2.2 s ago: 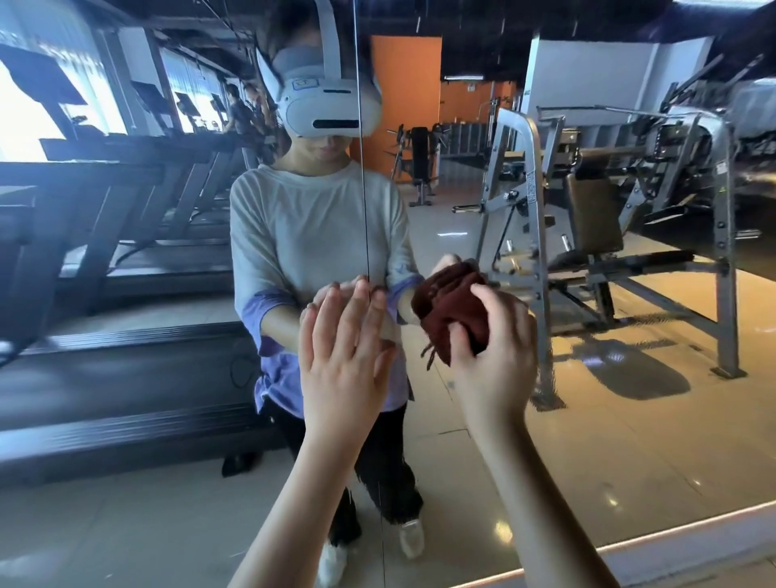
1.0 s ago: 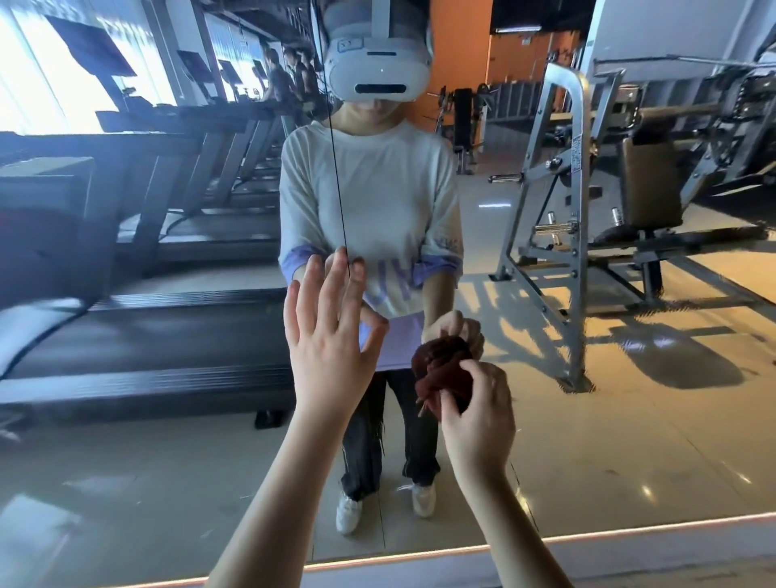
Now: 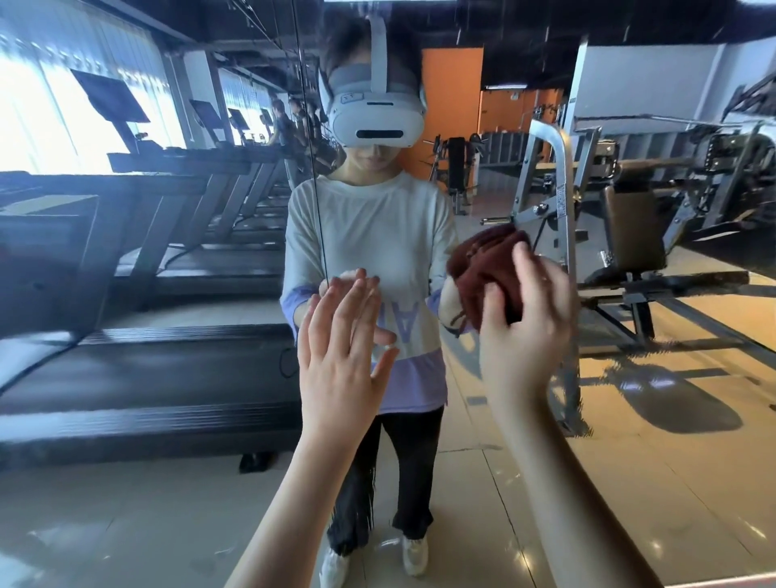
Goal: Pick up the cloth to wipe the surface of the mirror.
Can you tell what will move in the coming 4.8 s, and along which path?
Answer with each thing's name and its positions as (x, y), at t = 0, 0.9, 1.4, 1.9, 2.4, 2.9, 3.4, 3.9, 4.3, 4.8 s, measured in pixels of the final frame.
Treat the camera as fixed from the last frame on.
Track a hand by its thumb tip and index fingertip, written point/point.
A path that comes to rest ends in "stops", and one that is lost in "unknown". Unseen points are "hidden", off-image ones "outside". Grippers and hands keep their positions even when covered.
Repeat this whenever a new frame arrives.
dark red cloth: (492, 279) (507, 238) (523, 287) (480, 346) (491, 383) (493, 418) (485, 423) (515, 382) (558, 325) (576, 264)
left hand: (385, 339)/(366, 285) (397, 331)/(365, 285) (414, 340)/(392, 288) (413, 342)/(397, 294) (413, 345)/(400, 299) (407, 364)/(408, 323) (407, 364)/(407, 321) (416, 363)/(401, 324) (439, 353)/(434, 305) (459, 331)/(454, 291)
right hand: (496, 280)/(516, 245) (519, 245)/(536, 207) (527, 295)/(550, 263) (481, 358)/(502, 326) (490, 394)/(515, 364) (486, 433)/(515, 406) (482, 439)/(506, 407) (515, 392)/(538, 358) (563, 328)/(587, 297) (583, 269)/(612, 233)

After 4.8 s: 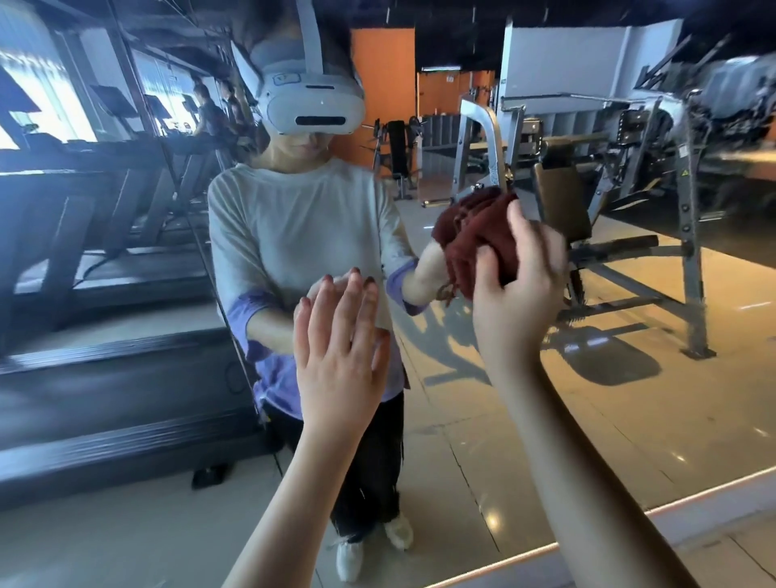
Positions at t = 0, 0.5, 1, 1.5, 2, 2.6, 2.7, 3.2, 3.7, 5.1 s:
dark red cloth: (480, 241) (466, 274) (509, 320) (510, 359) (484, 382) (511, 359) (496, 371) (440, 406) (466, 414) (445, 400)
left hand: (374, 321)/(362, 280) (374, 318)/(356, 280) (391, 321)/(359, 286) (391, 326)/(371, 288) (398, 333)/(384, 298) (397, 340)/(384, 302) (397, 341)/(387, 301) (380, 345)/(382, 309) (368, 353)/(376, 319) (364, 362)/(374, 324)
right hand: (487, 246)/(510, 207) (476, 280)/(486, 237) (511, 323)/(538, 291) (506, 369)/(534, 339) (482, 395)/(502, 360) (510, 366)/(535, 338) (492, 384)/(516, 353) (440, 425)/(459, 390) (464, 430)/(491, 402) (449, 412)/(467, 393)

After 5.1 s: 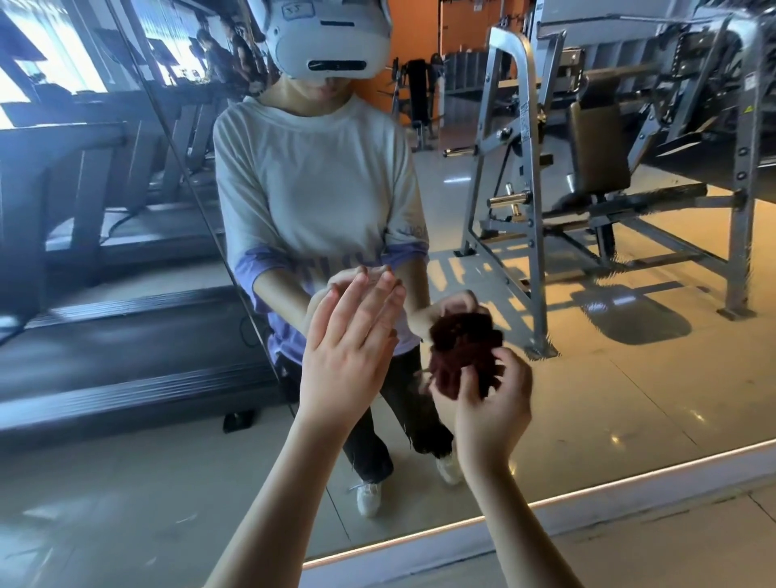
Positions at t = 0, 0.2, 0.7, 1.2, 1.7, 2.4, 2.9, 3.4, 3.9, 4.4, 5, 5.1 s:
dark red cloth: (464, 358) (432, 367) (405, 392) (427, 372) (489, 345) (511, 271) (582, 209) (577, 201) (582, 230) (607, 267) (583, 317) (561, 325)
left hand: (379, 317)/(389, 276) (380, 318)/(389, 277) (378, 318)/(388, 279) (378, 317)/(388, 279) (375, 317)/(388, 278) (382, 310)/(385, 278) (442, 259)/(434, 208) (451, 260)/(434, 210) (492, 269)/(494, 220) (484, 271)/(493, 221) (486, 274)/(491, 224) (492, 274)/(493, 224)
right hand: (468, 370)/(489, 351) (425, 377)/(449, 354) (397, 404)/(421, 381) (427, 385)/(450, 362) (487, 355)/(515, 336) (511, 276)/(534, 248) (584, 217)/(607, 183) (584, 207)/(606, 169) (587, 238)/(604, 206) (606, 271)/(645, 241) (574, 331)/(605, 302) (555, 341)/(582, 309)

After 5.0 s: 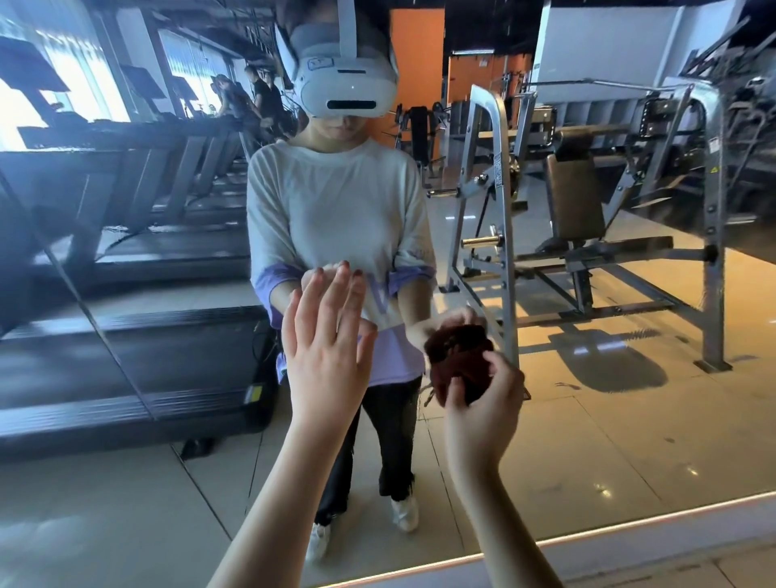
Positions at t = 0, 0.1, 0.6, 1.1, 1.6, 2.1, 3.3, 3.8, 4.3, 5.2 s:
dark red cloth: (461, 366) (440, 373) (470, 340) (518, 298) (508, 249) (480, 269) (482, 361) (487, 385) (495, 398) (548, 287)
left hand: (358, 320)/(349, 274) (360, 321)/(350, 275) (387, 333)/(382, 290) (400, 331)/(384, 291) (393, 330)/(382, 295) (407, 293)/(398, 245) (436, 326)/(426, 283) (431, 327)/(424, 287) (429, 324)/(423, 286) (472, 299)/(465, 257)
right hand: (453, 379)/(480, 353) (435, 388)/(458, 358) (468, 347)/(497, 322) (522, 301)/(548, 277) (516, 260)/(537, 226) (492, 275)/(506, 239) (480, 373)/(507, 340) (483, 399)/(507, 374) (492, 413)/(518, 388) (554, 293)/(570, 259)

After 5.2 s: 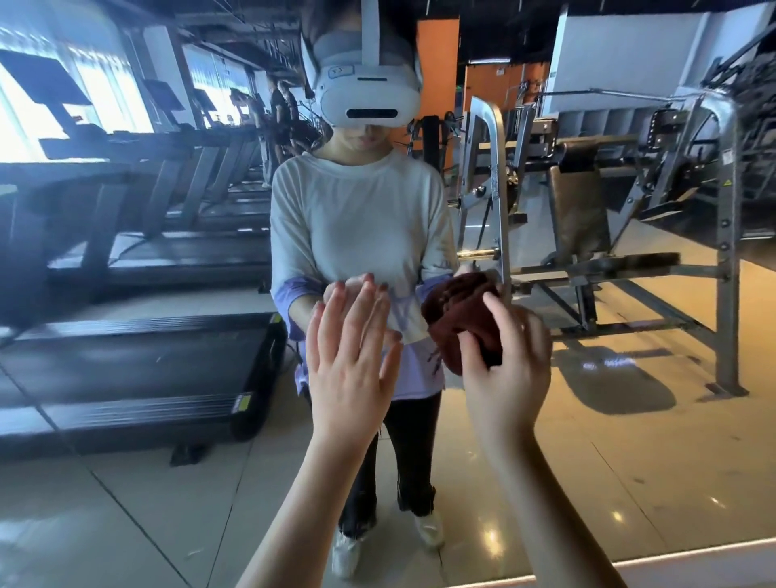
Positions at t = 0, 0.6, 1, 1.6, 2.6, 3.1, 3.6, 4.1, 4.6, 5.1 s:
dark red cloth: (467, 323) (523, 250) (541, 277) (522, 349) (471, 413) (528, 405) (543, 416) (529, 419) (520, 409) (524, 398)
left hand: (390, 332)/(376, 290) (400, 322)/(387, 279) (411, 323)/(386, 279) (440, 349)/(435, 307) (443, 354)/(440, 316) (449, 368)/(454, 330) (445, 368)/(456, 331) (445, 366)/(454, 329) (449, 363)/(454, 329) (453, 362)/(455, 328)
right hand: (473, 329)/(489, 294) (527, 253)/(556, 220) (543, 285)/(576, 249) (525, 359)/(554, 326) (463, 430)/(489, 398) (530, 418)/(554, 391) (543, 429)/(573, 405) (526, 434)/(560, 413) (522, 423)/(542, 404) (511, 406)/(531, 396)

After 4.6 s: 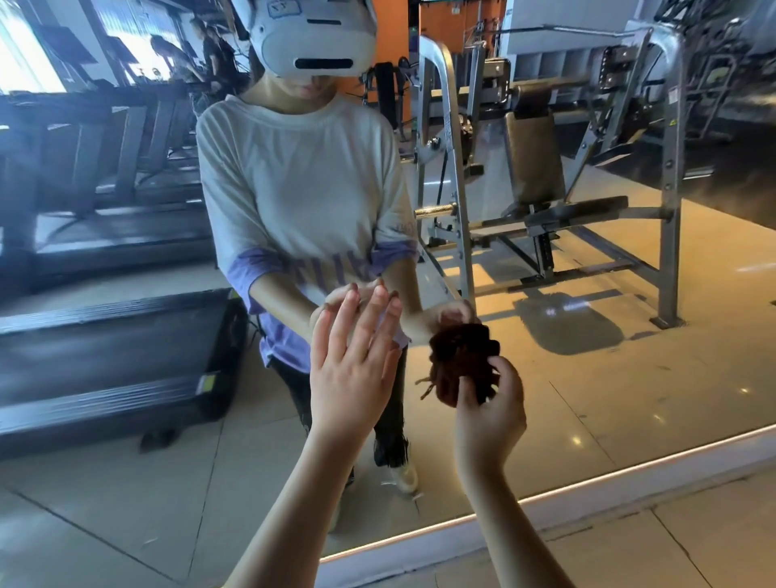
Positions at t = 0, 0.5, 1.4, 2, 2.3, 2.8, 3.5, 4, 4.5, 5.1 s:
dark red cloth: (462, 365) (463, 355) (462, 367) (450, 370) (496, 336) (503, 299) (530, 209) (504, 163) (590, 124) (525, 217)
left hand: (382, 328)/(385, 292) (385, 326)/(385, 291) (381, 329)/(383, 292) (383, 329)/(385, 293) (381, 332)/(386, 293) (405, 310)/(399, 271) (423, 288)/(416, 244) (423, 270)/(415, 221) (439, 270)/(410, 225) (439, 272)/(412, 226)
right hand: (464, 379)/(483, 358) (449, 364)/(471, 351) (457, 382)/(474, 368) (443, 382)/(467, 363) (493, 342)/(521, 327) (498, 307)/(519, 284) (528, 219)/(555, 187) (518, 162)/(533, 125) (596, 125)/(625, 84) (525, 227)/(544, 197)

